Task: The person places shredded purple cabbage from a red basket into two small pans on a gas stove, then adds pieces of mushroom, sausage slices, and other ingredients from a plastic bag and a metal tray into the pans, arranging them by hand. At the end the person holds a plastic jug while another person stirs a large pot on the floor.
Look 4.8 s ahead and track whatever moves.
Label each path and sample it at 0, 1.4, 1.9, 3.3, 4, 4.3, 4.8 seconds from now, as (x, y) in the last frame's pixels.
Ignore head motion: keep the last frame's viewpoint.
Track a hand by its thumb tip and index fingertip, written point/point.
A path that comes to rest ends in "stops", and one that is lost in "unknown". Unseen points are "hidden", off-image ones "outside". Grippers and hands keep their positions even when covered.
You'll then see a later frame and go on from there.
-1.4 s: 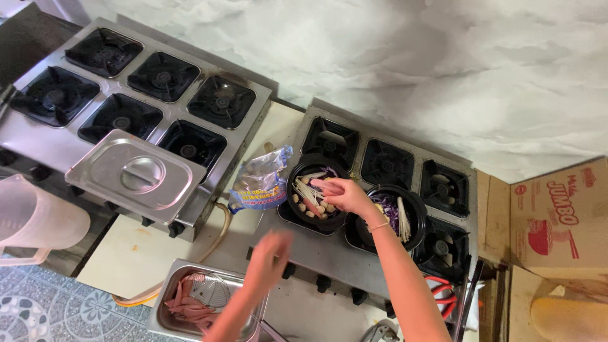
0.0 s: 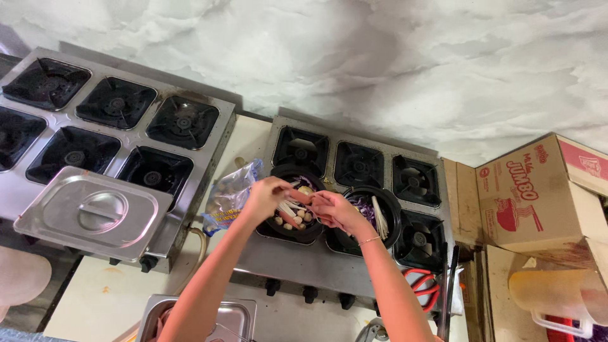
handful of sausage slices: (306, 199) (324, 198) (324, 202) (309, 202) (326, 205) (324, 206) (325, 210)
left hand: (292, 189)/(294, 182) (286, 185)/(286, 183) (314, 205)/(313, 198) (297, 195)/(300, 189) (283, 185)/(283, 184) (291, 194)/(296, 186) (297, 193)/(300, 192)
right hand: (314, 208)/(309, 200) (317, 201)/(314, 196) (327, 175)/(325, 172) (321, 197)/(319, 191) (338, 202)/(339, 193) (336, 204)/(337, 193) (331, 200)/(328, 192)

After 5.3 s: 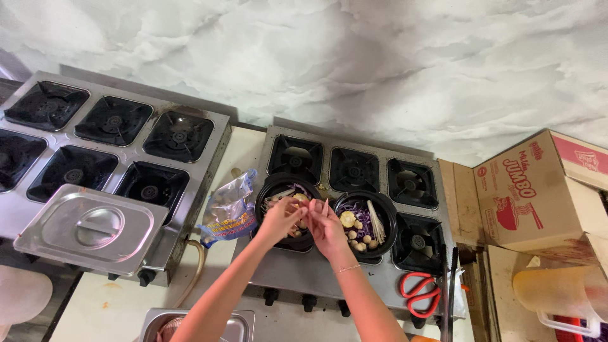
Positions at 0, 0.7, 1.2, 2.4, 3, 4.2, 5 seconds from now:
handful of sausage slices: (315, 214) (360, 221) (354, 223) stops
handful of sausage slices: hidden hidden hidden outside (179, 338) (176, 341) (176, 331)
left hand: (308, 207)/(302, 199) (271, 223)/(274, 205) (184, 318)/(188, 303) outside outside outside outside
right hand: (314, 210)/(312, 201) (389, 207)/(363, 200) (280, 288)/(272, 288) outside outside/(172, 323) outside (157, 333)/(165, 338)

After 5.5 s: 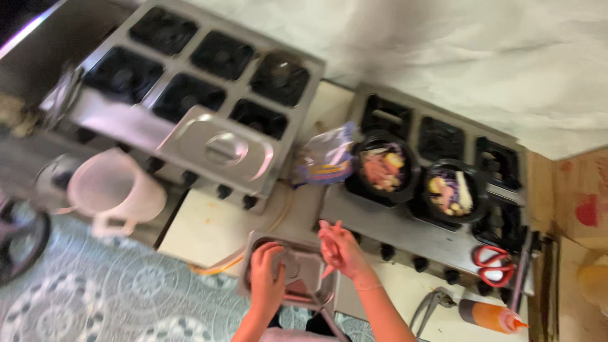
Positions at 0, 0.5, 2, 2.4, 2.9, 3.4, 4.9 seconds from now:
handful of sausage slices: (331, 243) (486, 228) (466, 188) (460, 182) (441, 188) (439, 194) (447, 189)
long sausage slice: hidden hidden hidden hidden (469, 239) (470, 239) (469, 217)
left hand: (281, 263)/(279, 249) (456, 238)/(456, 237) (483, 200)/(470, 200) (459, 188)/(453, 186) (436, 184)/(440, 178) (441, 185)/(444, 179) (470, 224)/(471, 220)
right hand: (328, 229)/(324, 238) (507, 214)/(496, 215) (478, 189)/(460, 177) (493, 202)/(471, 189) (469, 247)/(464, 230) (472, 246)/(461, 235) (478, 228)/(473, 221)

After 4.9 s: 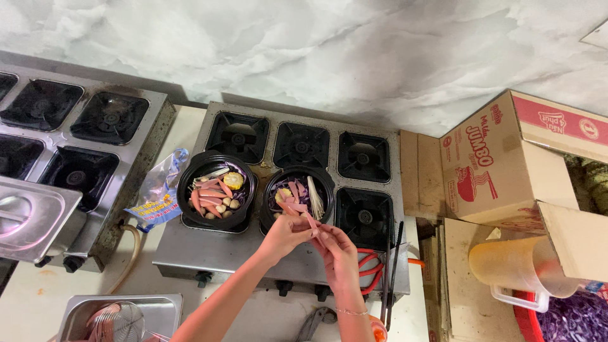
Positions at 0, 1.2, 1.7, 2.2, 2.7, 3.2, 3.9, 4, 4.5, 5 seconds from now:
long sausage slice: (313, 225) (310, 213) (310, 213) (310, 213) (310, 213) (310, 213) (310, 213) (310, 213) hidden hidden
pink sausage slice: hidden hidden hidden hidden outside (130, 341) (244, 303) (243, 302) (264, 288) (262, 285)
pink sausage slice: hidden hidden hidden outside outside (204, 299) (319, 211) (317, 214) (310, 206) (302, 196)
left hand: (315, 233)/(320, 227) (225, 258)/(231, 249) outside/(91, 334) outside outside outside/(131, 335) (233, 308)/(235, 298) (233, 307)/(236, 297) (253, 294)/(256, 283) (253, 292)/(255, 282)
right hand: (326, 234)/(323, 227) (308, 267)/(305, 263) (195, 288)/(191, 278) outside outside (212, 294)/(207, 292) (326, 207)/(329, 197) (325, 211)/(323, 204) (314, 209)/(310, 205) (302, 205)/(301, 198)

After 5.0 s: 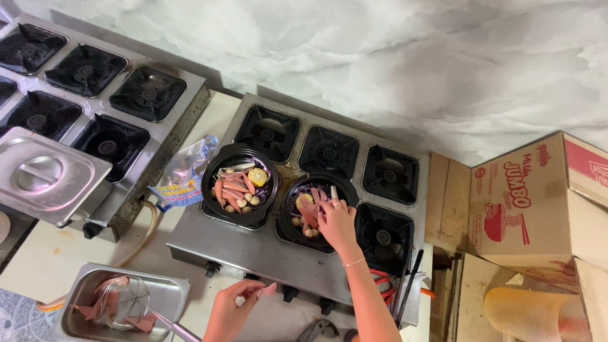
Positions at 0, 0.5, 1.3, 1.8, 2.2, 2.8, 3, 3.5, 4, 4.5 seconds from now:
steel pan lid: (38, 175) (38, 175) (38, 175) (38, 175) (47, 174) (131, 222) (175, 263) (194, 264) (141, 267) (114, 288)
metal tongs: (409, 288) (409, 288) (409, 288) (409, 288) (409, 288) (409, 288) (409, 288) (412, 302) (420, 241) (79, 185)
pink sausage slice: (267, 290) (265, 286) (145, 298) hidden hidden hidden hidden hidden hidden hidden
left hand: (257, 294)/(261, 285) (255, 290)/(258, 280) (145, 301)/(144, 295) (76, 270)/(75, 259) (62, 173)/(68, 165) (127, 236)/(140, 227) (187, 269)/(195, 264) (209, 270)/(217, 261) (154, 265)/(156, 254) (135, 290)/(135, 278)
right hand: (320, 215)/(319, 207) (320, 210)/(311, 205) (264, 301)/(258, 293) (220, 286)/(215, 275) (173, 309)/(177, 290) (186, 321)/(193, 307) outside/(243, 329) (391, 313)/(410, 312) (406, 259)/(421, 267) (113, 204)/(114, 185)

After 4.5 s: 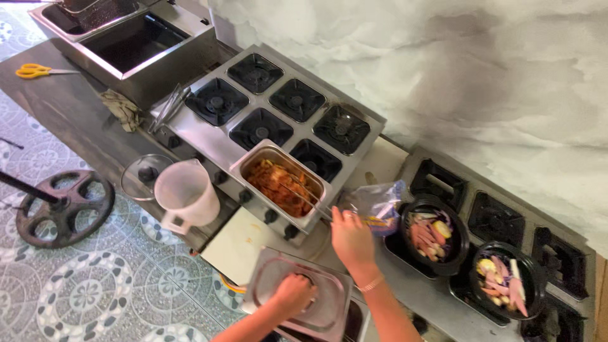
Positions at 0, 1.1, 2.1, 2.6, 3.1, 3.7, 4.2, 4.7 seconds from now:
metal tongs: (312, 201) (308, 198) (450, 250) (399, 219) (300, 191) (298, 180) (329, 193) (311, 198)
clump of kimchi: hidden (283, 175) (432, 218) (433, 224) stops
left hand: (315, 300)/(316, 289) (301, 270)/(303, 256) (374, 313)/(376, 299) (302, 278)/(302, 266) (272, 263)/(271, 253) (262, 261)/(262, 251) (279, 267)/(280, 256) (278, 273)/(278, 263)
right hand: (333, 224)/(336, 208) (326, 225)/(327, 218) (460, 281)/(463, 278) (394, 238)/(402, 225) (324, 217)/(320, 198) (325, 202)/(321, 191) (349, 218)/(353, 207) (338, 220)/(336, 206)

